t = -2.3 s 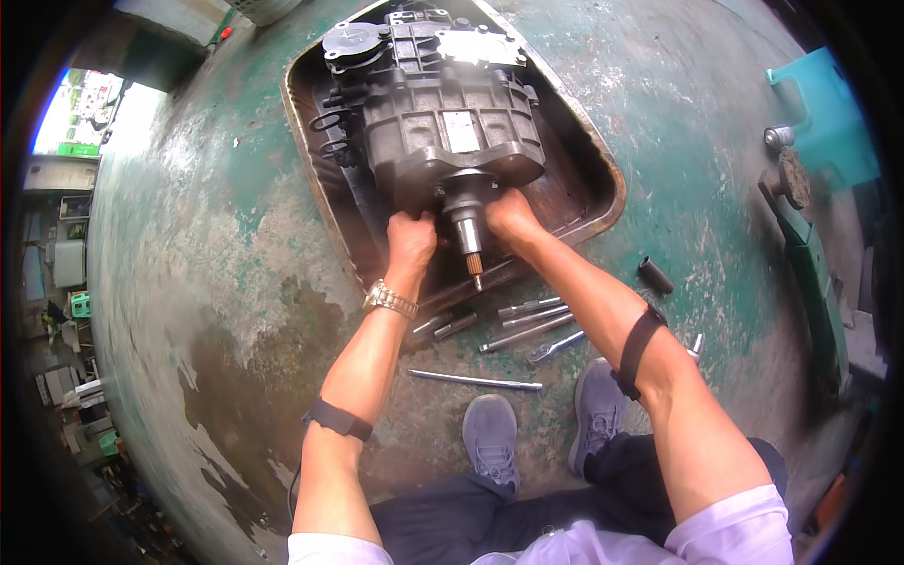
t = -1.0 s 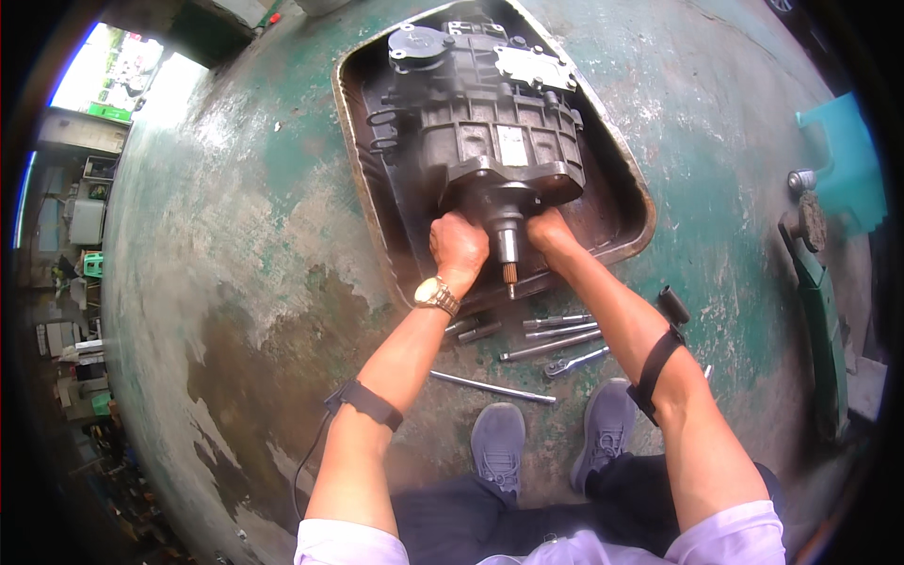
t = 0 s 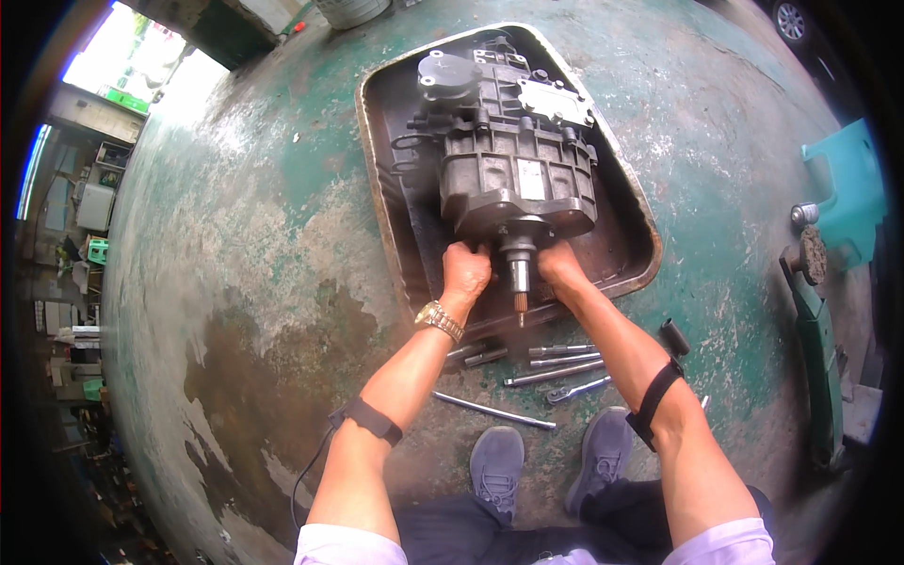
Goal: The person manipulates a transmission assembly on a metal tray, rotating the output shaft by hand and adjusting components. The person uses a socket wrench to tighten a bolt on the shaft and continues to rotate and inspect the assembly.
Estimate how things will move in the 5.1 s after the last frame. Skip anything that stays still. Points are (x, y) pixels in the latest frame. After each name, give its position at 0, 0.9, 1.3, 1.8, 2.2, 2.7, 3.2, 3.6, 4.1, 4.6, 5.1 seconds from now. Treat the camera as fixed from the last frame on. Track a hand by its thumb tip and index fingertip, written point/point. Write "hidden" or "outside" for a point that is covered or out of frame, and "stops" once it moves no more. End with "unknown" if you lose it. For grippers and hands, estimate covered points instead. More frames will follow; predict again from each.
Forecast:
left hand: (488, 243)/(484, 256) (486, 241)/(486, 250) (489, 248)/(481, 253) (487, 244)/(489, 252) (490, 244)/(489, 253) (488, 243)/(483, 251) (490, 244)/(488, 253) (492, 246)/(484, 254) (490, 239)/(489, 241) (490, 244)/(480, 251) (492, 238)/(492, 237)
right hand: (538, 256)/(532, 251) (535, 251)/(535, 255) (536, 250)/(537, 255) (540, 254)/(535, 244) (538, 244)/(534, 239) (536, 249)/(535, 247) (539, 249)/(537, 248) (533, 229)/(539, 227) (539, 245)/(537, 245) (530, 235)/(524, 231) (535, 247)/(534, 244)

